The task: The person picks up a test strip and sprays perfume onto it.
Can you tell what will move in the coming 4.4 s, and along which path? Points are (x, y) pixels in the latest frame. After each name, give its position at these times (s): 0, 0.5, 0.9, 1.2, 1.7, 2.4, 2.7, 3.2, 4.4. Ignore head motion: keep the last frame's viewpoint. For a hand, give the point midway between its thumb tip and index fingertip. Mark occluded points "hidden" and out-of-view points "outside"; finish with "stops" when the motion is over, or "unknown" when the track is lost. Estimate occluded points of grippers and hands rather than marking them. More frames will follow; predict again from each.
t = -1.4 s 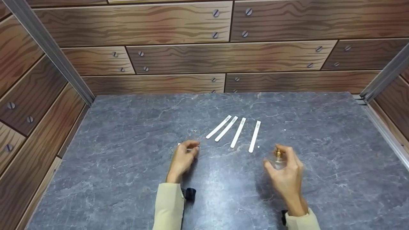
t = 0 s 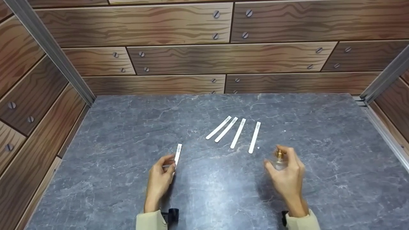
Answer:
white paper test strip: (177, 162) (177, 162) (177, 162) (175, 163) (175, 163) (174, 159) (185, 155) (203, 155) (230, 162)
left hand: (182, 162) (177, 162) (176, 168) (178, 171) (178, 172) (182, 173) (191, 171) (208, 172) (234, 179)

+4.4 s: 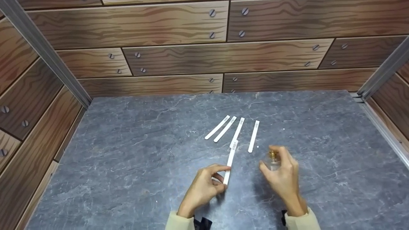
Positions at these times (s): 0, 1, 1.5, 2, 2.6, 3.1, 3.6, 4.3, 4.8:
white paper test strip: (230, 162) (233, 164) (232, 164) (233, 164) (231, 163) (226, 157) (218, 148) (211, 135) (208, 130)
left hand: (234, 178) (237, 181) (236, 180) (237, 180) (235, 179) (230, 172) (224, 163) (217, 151) (211, 146)

